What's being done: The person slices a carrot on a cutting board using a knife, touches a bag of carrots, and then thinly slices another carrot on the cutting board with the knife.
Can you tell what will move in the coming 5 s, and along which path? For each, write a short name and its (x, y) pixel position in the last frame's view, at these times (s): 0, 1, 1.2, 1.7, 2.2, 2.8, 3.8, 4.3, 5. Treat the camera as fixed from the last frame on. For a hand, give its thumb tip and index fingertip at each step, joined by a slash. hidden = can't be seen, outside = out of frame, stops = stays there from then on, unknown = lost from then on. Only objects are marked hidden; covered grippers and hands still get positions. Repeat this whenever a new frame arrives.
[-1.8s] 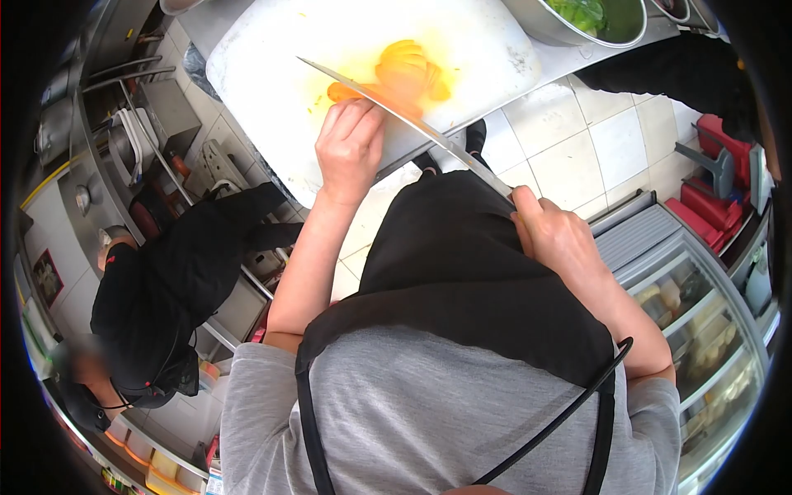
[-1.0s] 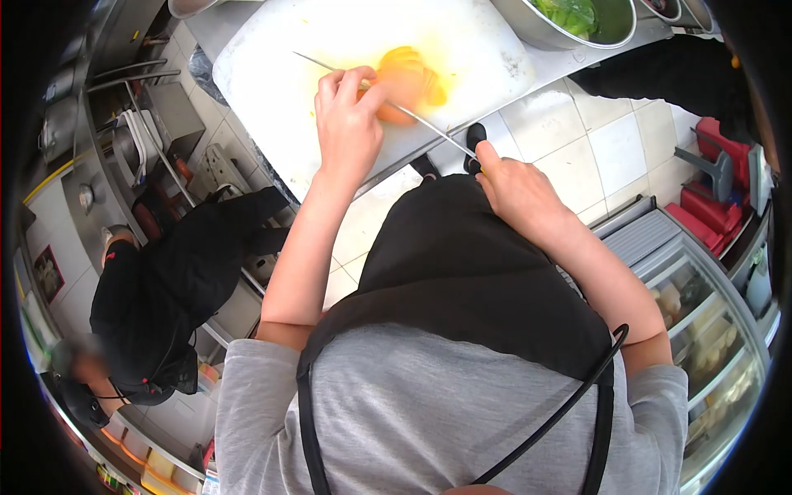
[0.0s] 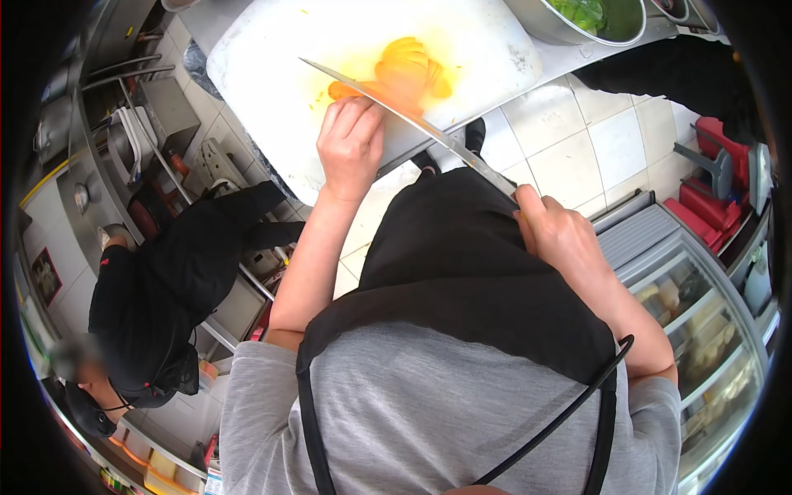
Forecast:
long knife with yellow handle: (429, 129) (425, 116) (429, 116) (430, 132) (423, 124) (413, 108) (425, 132) (411, 111) (396, 115)
carrot: (361, 95) (396, 109) (390, 107) (364, 99) (362, 98) (384, 107) (368, 108) (363, 99) (348, 98)
left hand: (378, 112)/(380, 103) (367, 97)/(398, 74) (375, 105)/(388, 89) (374, 113)/(377, 106) (376, 112)/(378, 105) (357, 98)/(379, 77) (377, 123)/(381, 116) (378, 112)/(379, 107) (360, 111)/(360, 106)
right hand: (532, 214)/(531, 205) (499, 172)/(503, 164) (500, 179)/(509, 167) (530, 212)/(531, 204) (525, 203)/(520, 190) (490, 172)/(498, 156) (521, 210)/(523, 203) (483, 174)/(490, 164) (491, 182)/(491, 169)

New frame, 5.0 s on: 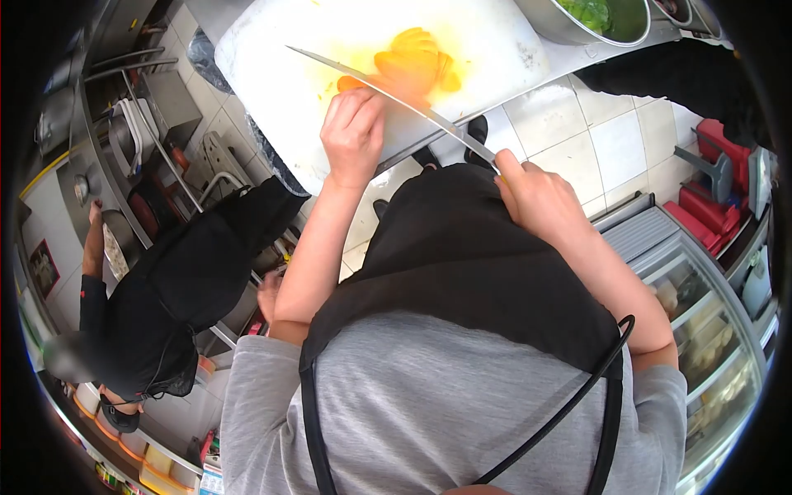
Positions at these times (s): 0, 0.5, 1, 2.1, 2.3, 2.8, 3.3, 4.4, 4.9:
long knife with yellow handle: (417, 108) (429, 120) (420, 101) (432, 127) (436, 125) (418, 102) (425, 106) (423, 115) (414, 101)
carrot: (369, 89) (375, 94) (378, 92) (379, 103) (382, 99) (377, 93) (394, 101) (374, 95) (390, 100)
left hand: (380, 103)/(381, 97) (382, 108)/(385, 102) (390, 103)/(394, 98) (380, 114)/(385, 109) (383, 111)/(387, 106) (386, 102)/(389, 100) (371, 95)/(394, 74) (382, 105)/(385, 100) (361, 92)/(388, 73)
right hand: (509, 178)/(509, 165) (529, 201)/(527, 191) (504, 160)/(496, 147) (531, 207)/(529, 196) (536, 208)/(531, 196) (507, 164)/(496, 149) (501, 166)/(503, 150) (520, 188)/(512, 173) (501, 157)/(492, 143)

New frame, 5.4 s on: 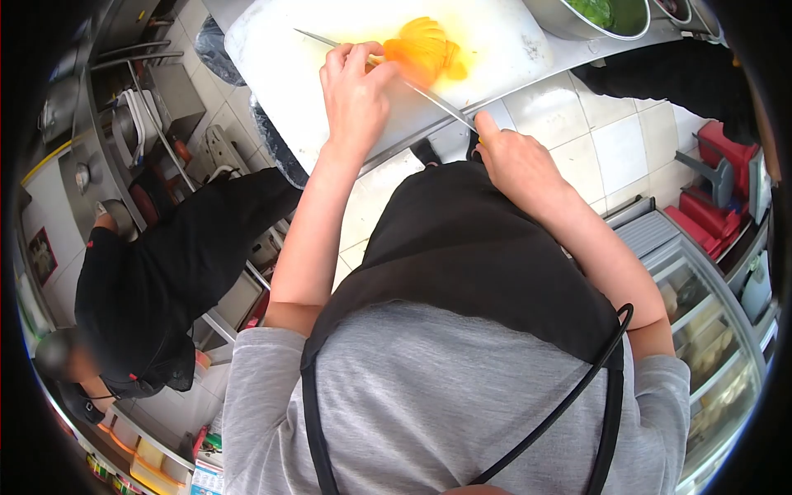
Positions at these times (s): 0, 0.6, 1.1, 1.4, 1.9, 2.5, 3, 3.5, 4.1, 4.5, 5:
long knife with yellow handle: (416, 88) (414, 87) (417, 83) (413, 89) (415, 99) (398, 78) (407, 81) (406, 94) (393, 79) (395, 78) (401, 82)
carrot: (392, 84) (391, 81) (370, 72) (367, 72) (362, 74) (357, 68) (369, 71) (355, 72) (356, 68) (371, 74) (357, 67)
left hand: (368, 80)/(397, 61) (371, 73)/(400, 61) (378, 79)/(379, 71) (373, 81)/(376, 77) (363, 88)/(367, 82) (361, 79)/(368, 73) (355, 76)/(368, 64) (358, 86)/(361, 80) (366, 77)/(364, 72) (350, 67)/(378, 52) (359, 77)/(360, 71)
right hand: (499, 145)/(492, 131) (497, 142)/(491, 129) (491, 138)/(494, 126) (501, 152)/(501, 142) (513, 175)/(508, 162) (486, 135)/(475, 119) (482, 135)/(483, 122) (504, 166)/(504, 155) (484, 135)/(473, 120) (481, 130)/(472, 115) (481, 139)/(486, 130)

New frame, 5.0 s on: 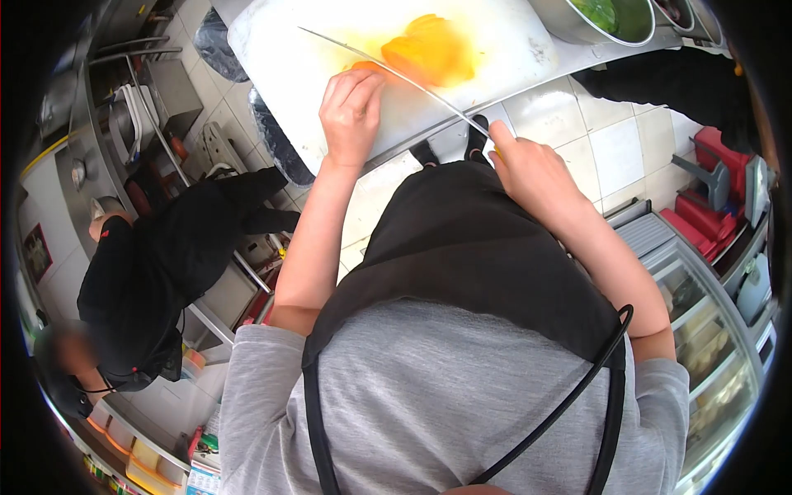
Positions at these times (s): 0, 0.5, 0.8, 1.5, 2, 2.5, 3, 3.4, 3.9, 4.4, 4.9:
long knife with yellow handle: (422, 88) (424, 101) (415, 90) (413, 90) (421, 92) (418, 95) (422, 103) (405, 84) (415, 88) (417, 97) (415, 96)
left hand: (378, 81)/(380, 75) (375, 84)/(376, 79) (380, 81)/(380, 77) (358, 81)/(378, 69) (371, 73)/(376, 63) (377, 84)/(377, 78) (372, 91)/(376, 82) (379, 82)/(379, 76) (358, 70)/(383, 55) (371, 83)/(372, 77) (372, 83)/(372, 78)
right hand: (499, 150)/(504, 140) (520, 176)/(518, 164) (504, 153)/(497, 139) (473, 141)/(479, 125) (485, 156)/(492, 135) (499, 160)/(505, 152) (506, 176)/(514, 169) (484, 140)/(483, 129) (483, 148)/(491, 134) (499, 166)/(508, 155) (500, 166)/(502, 156)

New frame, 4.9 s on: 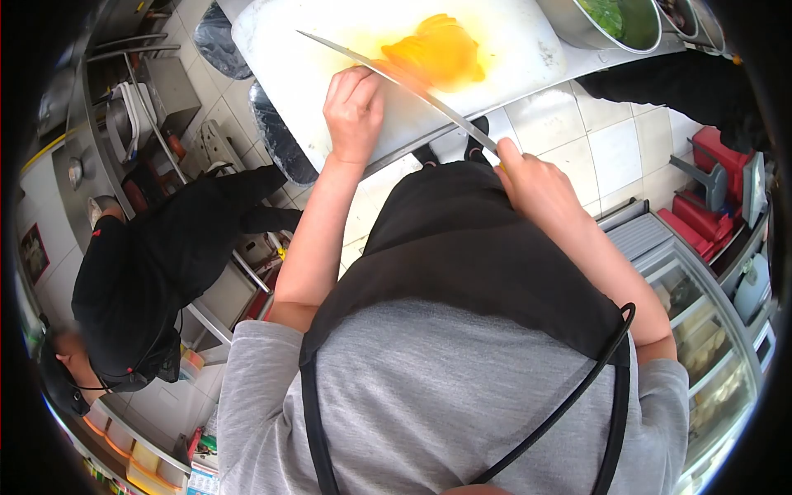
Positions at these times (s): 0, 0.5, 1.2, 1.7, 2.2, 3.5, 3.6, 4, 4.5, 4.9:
long knife with yellow handle: (422, 94) (413, 85) (425, 97) (420, 94) (416, 85) (427, 102) (425, 101) (408, 83) (419, 87) (425, 89)
left hand: (379, 80)/(379, 75) (367, 70)/(389, 57) (377, 80)/(378, 75) (378, 79)/(378, 74) (361, 71)/(383, 62) (373, 83)/(373, 77) (373, 83)/(373, 78) (369, 79)/(372, 72) (360, 69)/(387, 52) (376, 77)/(375, 69)
right hand: (507, 164)/(508, 155) (494, 142)/(490, 130) (507, 169)/(517, 161) (502, 165)/(508, 155) (486, 144)/(492, 132) (510, 177)/(521, 168) (509, 176)/(520, 167) (479, 139)/(487, 128) (488, 149)/(498, 135) (493, 153)/(503, 138)

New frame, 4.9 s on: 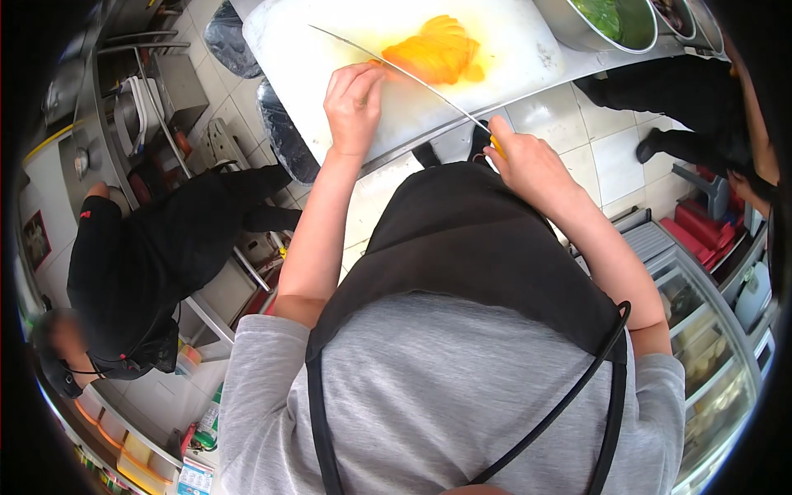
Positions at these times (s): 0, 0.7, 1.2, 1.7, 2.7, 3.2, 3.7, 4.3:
long knife with yellow handle: (426, 85) (422, 98) (408, 81) (417, 81) (406, 81) (413, 84) (418, 80) (440, 51)
carrot: (382, 69) (374, 70) (376, 71) (381, 72) (372, 68) (377, 70) (373, 81) (265, 124)
left hand: (379, 74)/(378, 66) (370, 81)/(372, 75) (359, 72)/(374, 59) (370, 78)/(369, 71) (369, 75)/(372, 72) (351, 65)/(375, 45) (370, 87)/(369, 75) (264, 135)/(255, 127)
right hand: (491, 148)/(501, 134) (504, 167)/(508, 158) (483, 134)/(483, 123) (481, 141)/(491, 124) (488, 136)/(483, 126) (479, 141)/(487, 126) (479, 139)/(491, 121) (504, 138)/(517, 116)

